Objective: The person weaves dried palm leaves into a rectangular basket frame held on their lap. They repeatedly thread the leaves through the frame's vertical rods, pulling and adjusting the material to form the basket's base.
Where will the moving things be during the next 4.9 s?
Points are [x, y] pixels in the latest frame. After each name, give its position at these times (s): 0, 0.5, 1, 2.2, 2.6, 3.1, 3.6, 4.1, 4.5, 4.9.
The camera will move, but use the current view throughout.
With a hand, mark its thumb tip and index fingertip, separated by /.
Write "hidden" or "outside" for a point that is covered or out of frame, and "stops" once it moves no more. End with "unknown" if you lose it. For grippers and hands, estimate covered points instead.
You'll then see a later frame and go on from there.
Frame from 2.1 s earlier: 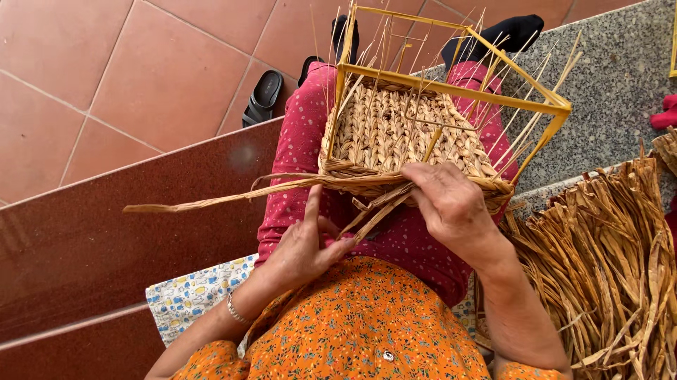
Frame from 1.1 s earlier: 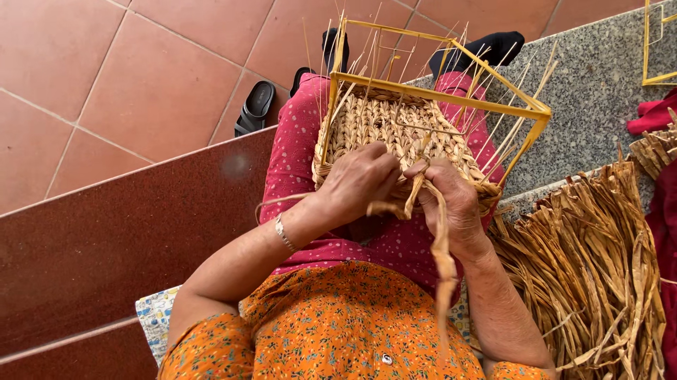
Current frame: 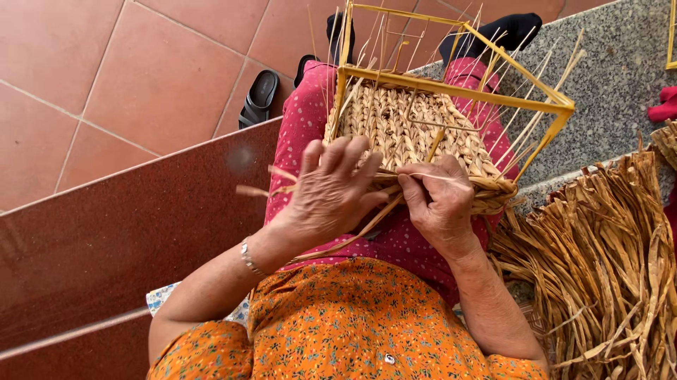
woven basket with yellow wire frame: [419, 130] [419, 129] [422, 130] [417, 133] [415, 131] [411, 127] [415, 128] [418, 129] [421, 130] [434, 127]
dried palm leaf strand: [294, 188] [308, 216] [314, 158] [326, 164] [334, 176] [283, 165] [287, 162] [284, 172] [273, 190] [336, 172]
left hand: [376, 200]/[371, 159] [359, 202]/[361, 193] [375, 245]/[370, 194] [378, 210]/[380, 196] [331, 182]/[337, 169] [338, 192]/[342, 181] [359, 230]/[366, 215] [364, 164]/[362, 160] [351, 180]/[342, 135] [341, 168]/[336, 168]
right hand: [398, 176]/[404, 171] [401, 167]/[410, 169] [398, 158]/[394, 158] [384, 168]/[382, 163] [384, 164]/[391, 155] [374, 176]/[368, 160] [375, 167]/[381, 161] [385, 166]/[381, 158] [370, 177]/[364, 164] [372, 155]/[384, 162]

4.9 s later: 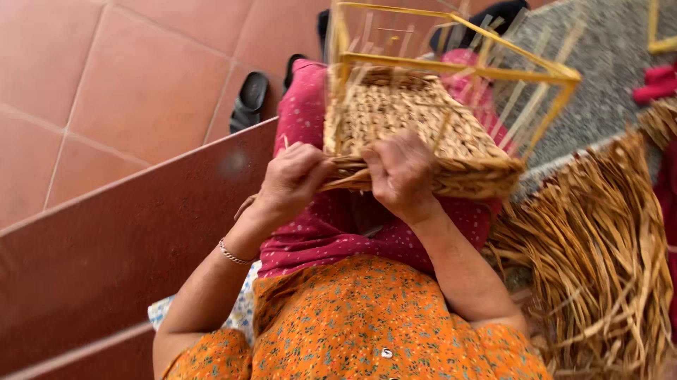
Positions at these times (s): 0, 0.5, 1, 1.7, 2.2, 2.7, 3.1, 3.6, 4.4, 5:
woven basket with yellow wire frame: [421, 121] [425, 120] [428, 119] [453, 123] [423, 123] [412, 125] [417, 124] [411, 128] [417, 130] [413, 134]
dried palm leaf strand: [328, 171] [322, 163] [317, 160] [339, 173] [311, 175] hidden hidden hidden hidden hidden
dried palm leaf strand: hidden hidden hidden [479, 237] [192, 208] [290, 175] [286, 179] [251, 199] [375, 106] [270, 172]
left hand: [332, 167]/[328, 168] [313, 156]/[321, 162] [309, 158]/[316, 158] [405, 245]/[415, 227] [33, 163]/[26, 159] [369, 182]/[363, 172] [360, 193]/[351, 179] [322, 200]/[313, 191] [348, 152]/[356, 133] [280, 144]/[300, 163]
right hand: [362, 152]/[375, 158] [503, 197]/[496, 196] [548, 234]/[555, 232] [404, 254]/[410, 245] [379, 166]/[383, 148] [382, 197]/[384, 189] [379, 163]/[387, 160] [358, 194]/[349, 170] [348, 176]/[352, 173] [336, 161]/[343, 160]

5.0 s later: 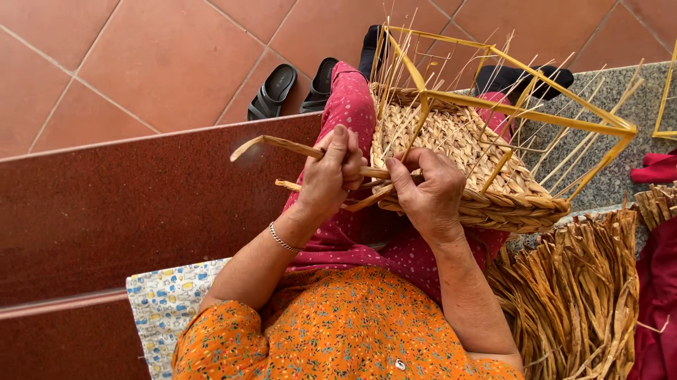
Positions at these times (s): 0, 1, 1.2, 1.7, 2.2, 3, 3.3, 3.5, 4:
dried palm leaf strand: [312, 152] [346, 137] [338, 141] [338, 141] [338, 141] [292, 180] [279, 207] [289, 196] [273, 179]
dried palm leaf strand: hidden hidden [578, 287] [470, 261] [206, 165] [293, 170] [299, 175] [314, 166] [278, 158]
left hand: [338, 126]/[353, 150] [328, 123]/[326, 119] [433, 222]/[449, 222] [434, 224]/[443, 221] unknown
right hand: [391, 158]/[399, 158] [548, 282]/[556, 285] [546, 269]/[556, 270] [506, 265]/[509, 258] [462, 229]/[466, 224] [411, 181]/[412, 165] [409, 180]/[409, 164] [410, 182]/[414, 160] [398, 189]/[400, 163]

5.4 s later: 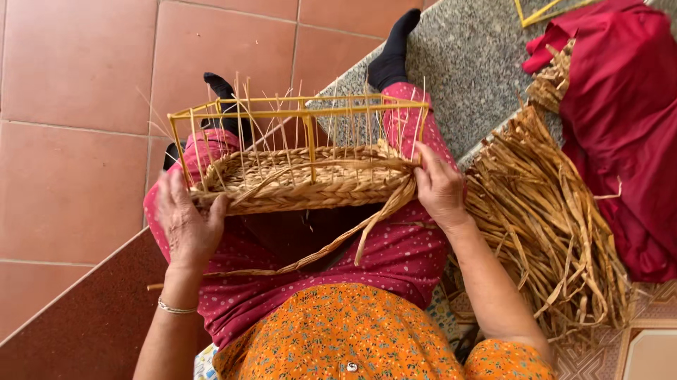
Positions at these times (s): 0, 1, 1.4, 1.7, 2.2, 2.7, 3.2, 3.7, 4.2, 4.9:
woven basket with yellow wire frame: [305, 160] [298, 164] [299, 165] [294, 164] [292, 164] [292, 165] [295, 167] [297, 191] [300, 186] [312, 183]
dried palm leaf strand: [286, 269] [251, 271] [263, 268] [305, 260] [252, 270] [233, 274] hidden hidden hidden hidden
dried palm leaf strand: [307, 167] [314, 162] [306, 156] [293, 158] [301, 208] [299, 176] [241, 200] hidden hidden hidden
left hand: [221, 192]/[184, 167] [389, 160]/[389, 156] [393, 208]/[393, 201] [372, 194]/[360, 172] [360, 200]/[353, 204] [380, 227]/[404, 216] [354, 189]/[355, 171] [391, 192]/[382, 176] [389, 227]/[400, 207] [359, 218]/[361, 208]
right hand: [419, 165]/[420, 139] [402, 174]/[399, 167] [395, 177]/[394, 168] [392, 183]/[394, 174] [393, 170]/[399, 171] [390, 166]/[385, 160] [392, 190]/[387, 179] [397, 192]/[392, 190] [391, 188]/[394, 185] [391, 186]/[399, 193]

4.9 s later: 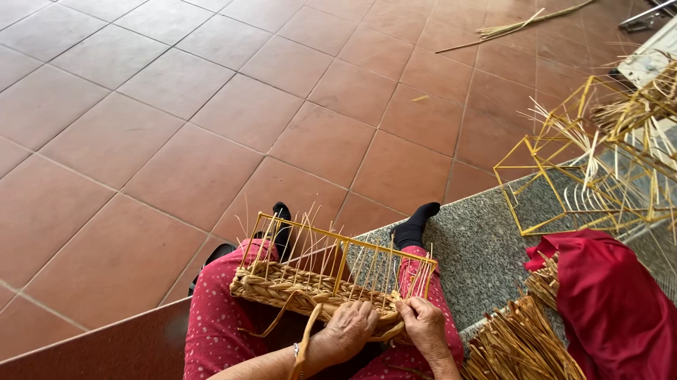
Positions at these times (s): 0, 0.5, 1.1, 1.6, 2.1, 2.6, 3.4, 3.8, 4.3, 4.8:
woven basket with yellow wire frame: [330, 277] [337, 273] [333, 280] [333, 260] [328, 257] [328, 258] [335, 260] [333, 275] [337, 279] [337, 286]
left hand: [361, 324]/[366, 315] [282, 284]/[275, 283] [371, 333]/[376, 316] [360, 278]/[361, 272] [364, 291]/[365, 287] [370, 277]/[378, 284] [335, 291]/[335, 279] [332, 306]/[330, 306] [323, 297]/[317, 287] [357, 329]/[363, 315]
right hand: [398, 303]/[403, 312] [400, 296]/[412, 280] [398, 311]/[390, 296] [392, 301]/[388, 286] [396, 309]/[389, 289] [390, 294]/[388, 283] [379, 292]/[387, 296] [383, 296]/[383, 294] [389, 300]/[395, 284] [384, 323]/[376, 309]

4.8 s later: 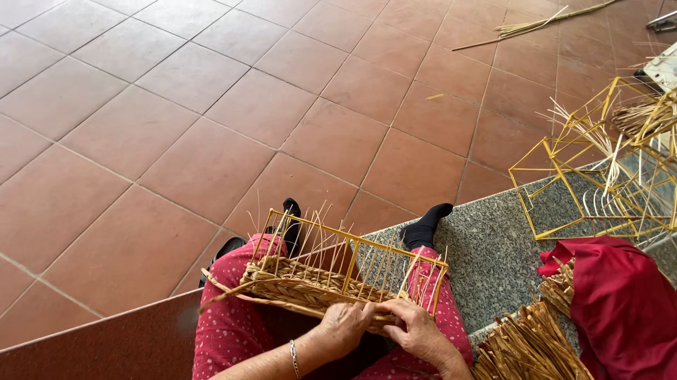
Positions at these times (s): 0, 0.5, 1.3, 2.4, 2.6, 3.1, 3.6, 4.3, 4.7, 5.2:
woven basket with yellow wire frame: [341, 280] [341, 271] [341, 267] [344, 255] [344, 255] [338, 260] [344, 277] [347, 266] [346, 272] [346, 259]
left hand: [358, 323]/[365, 310] [377, 295]/[373, 287] [363, 303]/[370, 282] [348, 307]/[352, 294] [339, 285]/[348, 279] [371, 277]/[367, 275] [372, 320]/[368, 313] [294, 303]/[299, 297] [339, 314]/[341, 299] [348, 290]/[356, 281]
right hand: [386, 320]/[379, 305] [393, 302]/[387, 297] [381, 298]/[378, 294] [379, 278]/[374, 271] [373, 296]/[370, 278] [381, 297]/[375, 285] [373, 300]/[371, 297] [370, 285]/[373, 285] [368, 285]/[362, 276] [364, 285]/[362, 282]

